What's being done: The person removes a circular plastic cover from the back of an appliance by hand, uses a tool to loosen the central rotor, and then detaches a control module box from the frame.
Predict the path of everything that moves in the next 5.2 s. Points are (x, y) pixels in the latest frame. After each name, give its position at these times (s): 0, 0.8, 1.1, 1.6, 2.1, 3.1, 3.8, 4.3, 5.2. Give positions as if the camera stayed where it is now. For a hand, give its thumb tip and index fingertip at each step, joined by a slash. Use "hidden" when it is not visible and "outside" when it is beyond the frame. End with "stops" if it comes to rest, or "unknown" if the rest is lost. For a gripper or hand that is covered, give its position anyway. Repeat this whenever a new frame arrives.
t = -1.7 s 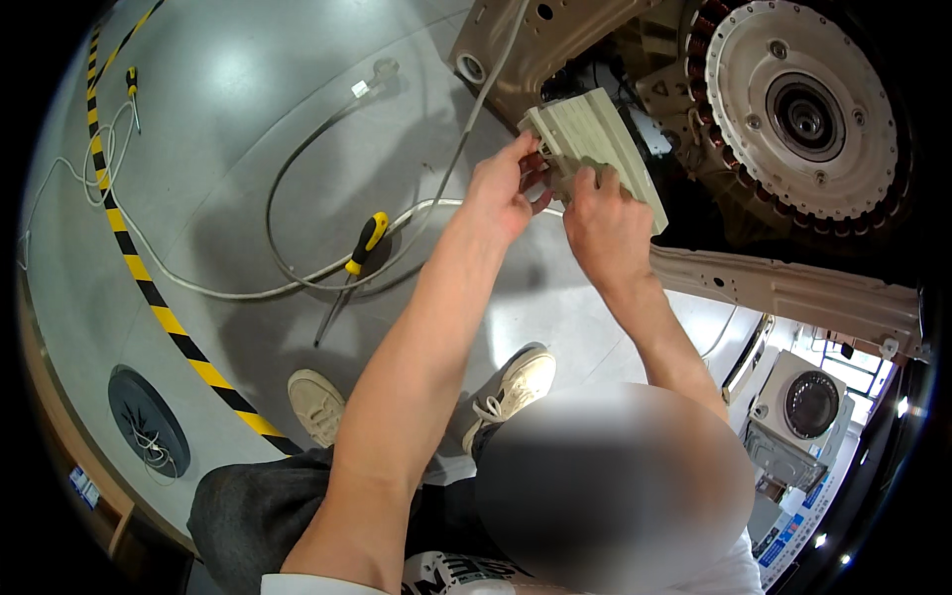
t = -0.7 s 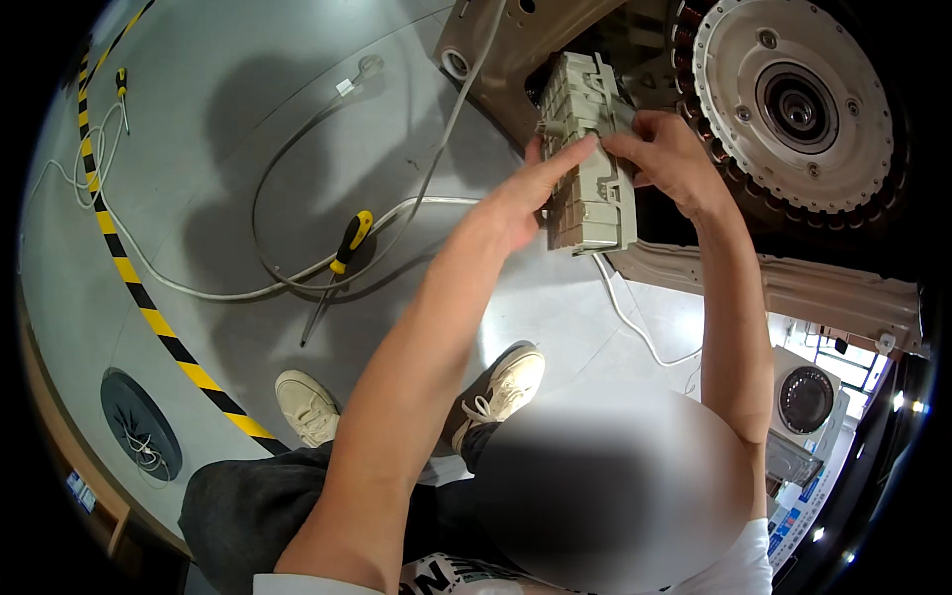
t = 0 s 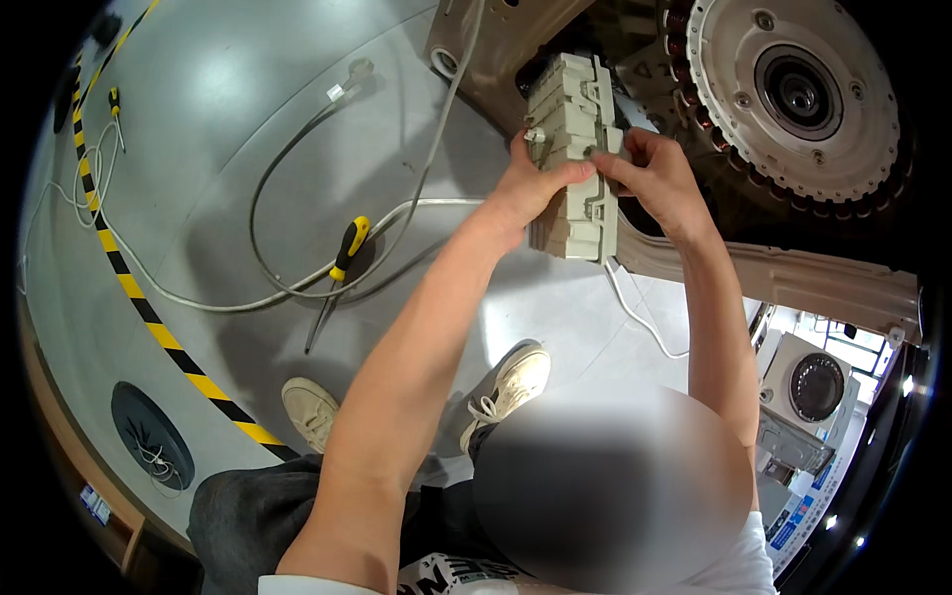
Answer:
left hand: (590, 172)/(536, 136) (614, 177)/(543, 139) (614, 179)/(540, 138) (606, 178)/(535, 138) (604, 178)/(540, 134) (599, 189)/(533, 138) (591, 186)/(529, 135) (557, 162)/(551, 141) (552, 139)/(586, 137)
right hand: (597, 159)/(613, 170) (636, 230)/(639, 203) (636, 231)/(639, 204) (641, 175)/(663, 159) (617, 144)/(627, 151) (600, 109)/(616, 95) (600, 122)/(606, 94) (615, 170)/(611, 146) (609, 239)/(665, 195)

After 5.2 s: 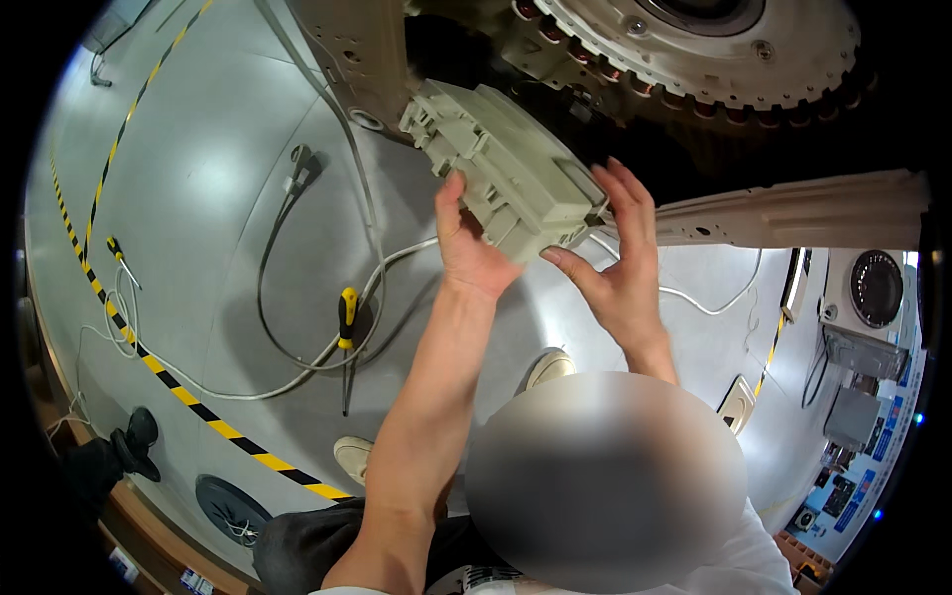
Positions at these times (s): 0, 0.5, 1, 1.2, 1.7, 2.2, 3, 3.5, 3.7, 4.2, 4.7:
beige plastic control module box: (503, 168) (509, 170) (504, 175) (500, 177) (502, 175) (489, 172) (505, 159) (515, 157) (521, 157) (517, 158) (521, 177)
left hand: (452, 172)/(503, 143) (452, 177)/(500, 145) (445, 206)/(482, 157) (440, 211)/(478, 160) (438, 204)/(479, 165) (457, 196)/(499, 157) (535, 185)/(522, 158) (549, 174)/(531, 146) (554, 171)/(531, 147) (578, 177)/(492, 140) (541, 220)/(480, 159)
right hand: (551, 248)/(597, 177) (584, 252)/(576, 237) (591, 242)/(573, 239) (588, 244)/(569, 241) (582, 239)/(569, 238) (532, 272)/(569, 190) (504, 138)/(516, 78) (486, 111)/(495, 100) (490, 113)/(500, 100) (499, 108)/(496, 73) (464, 73)/(478, 82)

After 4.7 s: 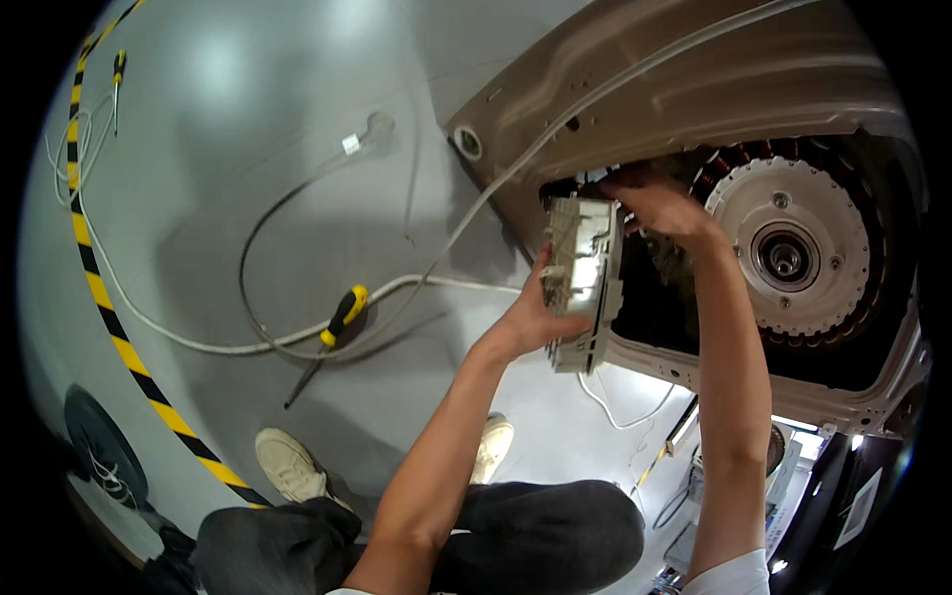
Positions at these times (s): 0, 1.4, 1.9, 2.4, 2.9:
beige plastic control module box: (583, 283) (557, 278) (544, 279) (532, 268) (532, 274)
left hand: (589, 325)/(549, 245) (542, 331)/(531, 240) (533, 320)/(531, 263) (493, 294)/(515, 263) (482, 250)/(522, 235)
right hand: (606, 187)/(599, 193) (570, 161)/(574, 190) (633, 216)/(626, 188) (594, 307)/(592, 280) (607, 299)/(588, 278)

